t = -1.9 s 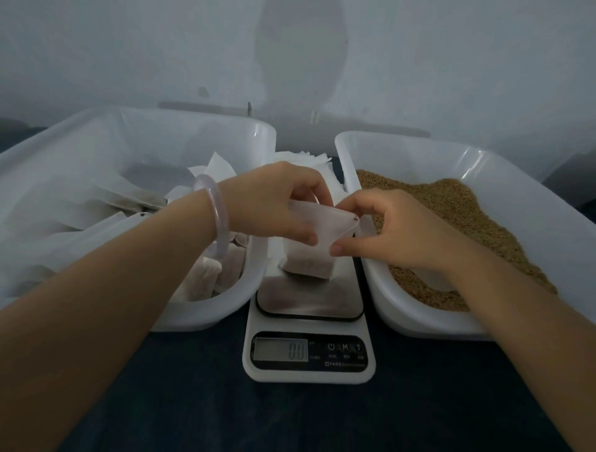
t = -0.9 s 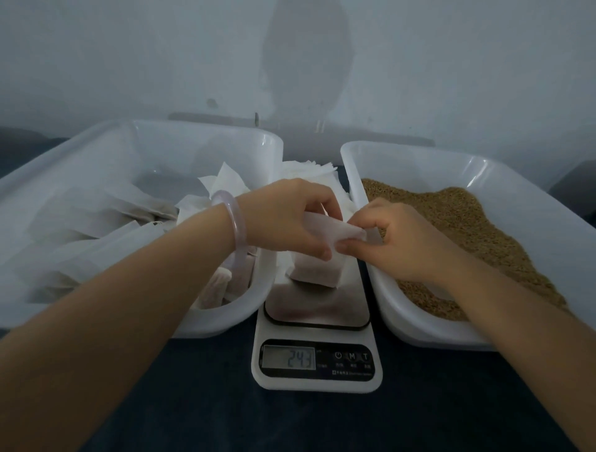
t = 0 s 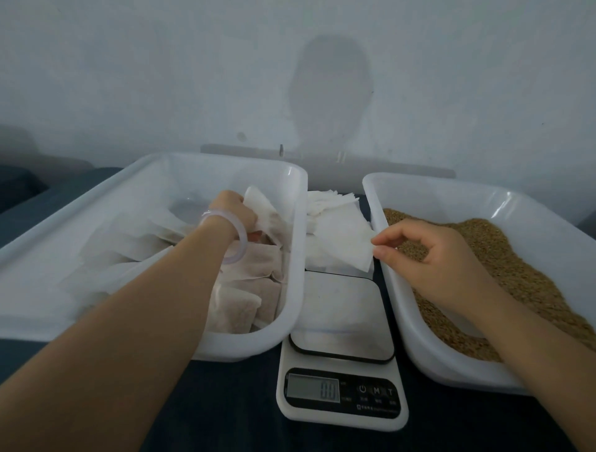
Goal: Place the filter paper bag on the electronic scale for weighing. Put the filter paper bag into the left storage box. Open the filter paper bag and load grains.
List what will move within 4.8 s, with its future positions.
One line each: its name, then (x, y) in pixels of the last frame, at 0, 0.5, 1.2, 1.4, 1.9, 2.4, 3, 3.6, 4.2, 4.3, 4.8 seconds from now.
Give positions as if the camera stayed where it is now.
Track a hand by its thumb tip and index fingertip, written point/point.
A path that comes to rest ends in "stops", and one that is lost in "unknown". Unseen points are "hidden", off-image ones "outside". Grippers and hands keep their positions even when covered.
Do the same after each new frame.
white filter paper bag: hidden hidden hidden hidden hidden hidden (379, 173) (359, 178) (354, 205) stops
left hand: (246, 219)/(253, 219) (232, 216)/(241, 224) (305, 220)/(310, 206) (307, 219)/(309, 204) (311, 215)/(309, 202) (309, 219)/(306, 207) (368, 231)/(340, 152) (341, 172)/(349, 188) (352, 192)/(358, 205) (349, 194)/(349, 209) (354, 220)/(337, 214)
right hand: (375, 248)/(369, 243) (379, 248)/(371, 241) (362, 231)/(363, 242) (338, 235)/(338, 235) (346, 237)/(346, 230) (348, 238)/(351, 232) (366, 177)/(359, 184) (373, 187)/(371, 177) (363, 180)/(374, 147) (362, 178)/(368, 154) (360, 212)/(349, 212)

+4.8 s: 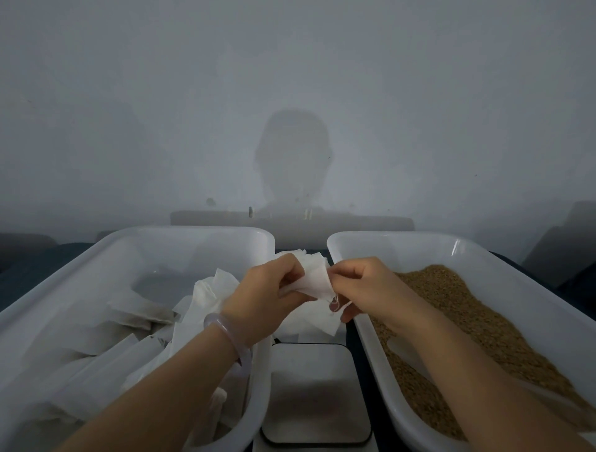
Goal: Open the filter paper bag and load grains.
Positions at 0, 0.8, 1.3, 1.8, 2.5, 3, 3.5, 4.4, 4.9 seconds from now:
white filter paper bag: (312, 280) (319, 289) (319, 295) (332, 312) (322, 307) (321, 312) (339, 311) (407, 305) (420, 319)
clear plastic scoop: (412, 358) (412, 358) (412, 358) (462, 350) (384, 267) (420, 327) (460, 339) outside (569, 332)
left hand: (316, 291)/(298, 289) (338, 309)/(329, 251) (351, 324)/(318, 300) (340, 314)/(322, 305) (351, 309)/(349, 292) (352, 316)/(347, 294) (353, 302)/(362, 311) (404, 311)/(408, 295) (452, 339)/(426, 290)
right hand: (321, 282)/(310, 284) (324, 304)/(315, 302) (431, 319)/(442, 318) (486, 362)/(491, 352) (409, 288)/(394, 275) (453, 339)/(429, 328) (489, 348)/(466, 336) outside/(577, 290) (590, 322)/(555, 301)

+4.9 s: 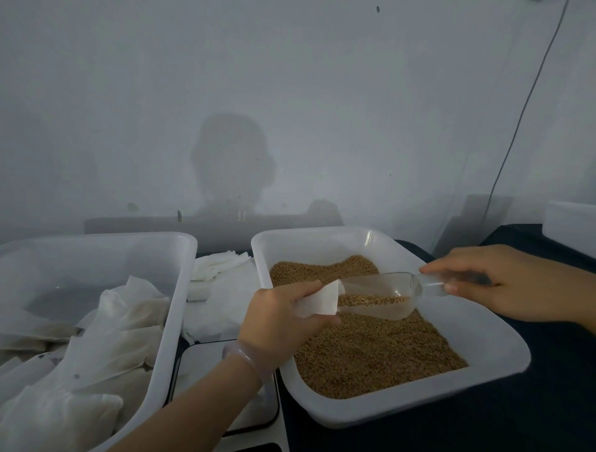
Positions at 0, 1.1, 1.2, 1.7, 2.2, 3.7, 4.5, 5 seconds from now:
white filter paper bag: (319, 302) (341, 309) (341, 309) (333, 302) (308, 287) (327, 301) (323, 297) (320, 295)
clear plastic scoop: (391, 294) (378, 278) (375, 276) (369, 268) (401, 267) (368, 264) (391, 305) (390, 295)
left hand: (342, 316)/(325, 276) (375, 328)/(341, 289) (375, 326)/(338, 288) (369, 310)/(332, 284) (327, 285)/(310, 281) (361, 307)/(326, 282) (345, 300)/(320, 284) (345, 298)/(318, 281)
right hand: (439, 288)/(414, 274) (414, 247)/(380, 236) (411, 242)/(376, 234) (430, 251)/(397, 236) (446, 269)/(422, 249) (420, 241)/(389, 230) (426, 306)/(419, 295) (425, 301)/(414, 284)

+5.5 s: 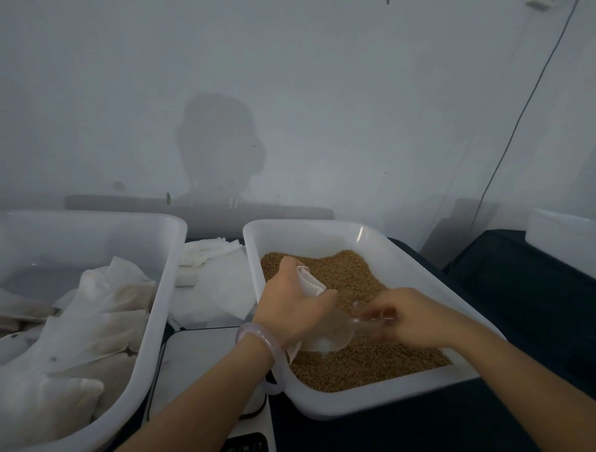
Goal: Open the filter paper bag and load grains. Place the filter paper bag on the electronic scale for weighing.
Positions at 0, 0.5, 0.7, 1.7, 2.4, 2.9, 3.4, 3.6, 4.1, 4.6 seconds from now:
white filter paper bag: (310, 285) (317, 289) (319, 290) (315, 290) (330, 319) (348, 315) (350, 285) (344, 291) (340, 292) (229, 323)
clear plastic scoop: (340, 331) (379, 269) (372, 267) (383, 307) (402, 366) stops
left hand: (333, 284)/(308, 269) (341, 294)/(315, 274) (344, 297)/(318, 273) (330, 285)/(321, 282) (334, 275)/(325, 281) (331, 293)/(324, 305) (317, 279)/(327, 271) (320, 276)/(327, 277) (324, 281)/(318, 292) (204, 309)/(184, 314)
right hand: (368, 333)/(352, 319) (428, 277)/(407, 258) (424, 261)/(403, 244) (418, 301)/(401, 286) (328, 309)/(330, 322) (343, 299)/(333, 299) (357, 264)/(341, 277) (350, 264)/(335, 275) (344, 272)/(330, 289) (228, 303)/(251, 320)

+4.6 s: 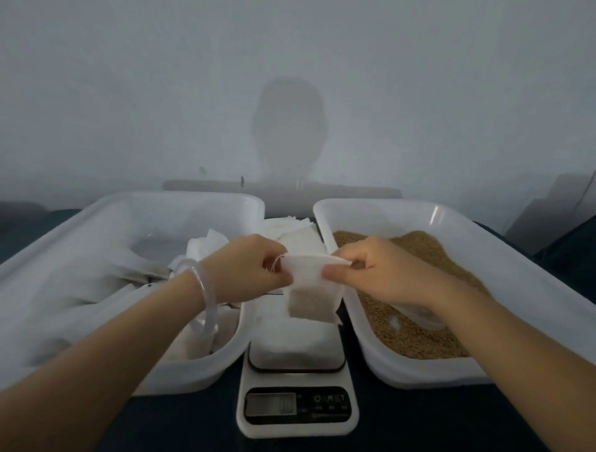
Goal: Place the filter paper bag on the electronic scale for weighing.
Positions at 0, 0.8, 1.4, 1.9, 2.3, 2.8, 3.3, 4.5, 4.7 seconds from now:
white filter paper bag: (313, 288) (295, 303) (295, 302) (295, 303) (295, 302) (313, 268) (377, 251) (418, 277) (424, 277)
left hand: (290, 274)/(273, 278) (280, 294)/(280, 291) (295, 290)/(289, 276) (290, 277)/(285, 278) (290, 274)/(287, 277) (298, 242)/(291, 243) (289, 244)/(285, 257) (292, 254)/(287, 267) (292, 255)/(286, 268)
right hand: (315, 268)/(331, 287) (297, 289)/(321, 302) (297, 308)/(301, 296) (296, 307)/(299, 295) (298, 305)/(301, 292) (298, 284)/(291, 263) (356, 268)/(353, 265) (422, 299)/(435, 297) (426, 296)/(444, 298)

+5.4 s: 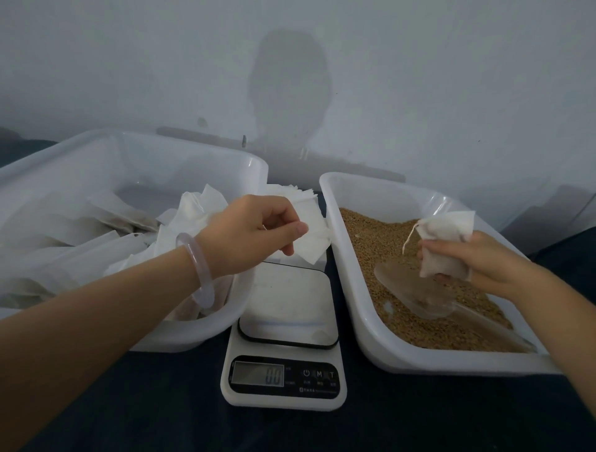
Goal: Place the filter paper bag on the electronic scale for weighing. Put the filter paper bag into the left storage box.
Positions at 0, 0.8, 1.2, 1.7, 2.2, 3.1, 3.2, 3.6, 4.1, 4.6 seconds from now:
white filter paper bag: (445, 243) (295, 252) (294, 270) (298, 268) (297, 267) (294, 273) (292, 275) (292, 250) (223, 173) (228, 200)
left hand: (304, 226)/(295, 238) (304, 229)/(288, 240) (300, 245)/(290, 250) (302, 254)/(296, 250) (299, 252)/(295, 248) (294, 254)/(287, 257) (286, 253)/(285, 258) (276, 208)/(272, 222) (205, 166)/(211, 168) (219, 185)/(211, 197)
right hand: (422, 245)/(417, 236) (298, 247)/(319, 262) (305, 252)/(323, 270) (298, 268)/(299, 252) (299, 267)/(300, 252) (297, 263)/(314, 278) (297, 262)/(305, 274) (312, 231)/(301, 232) (323, 225)/(301, 223) (317, 228)/(304, 225)

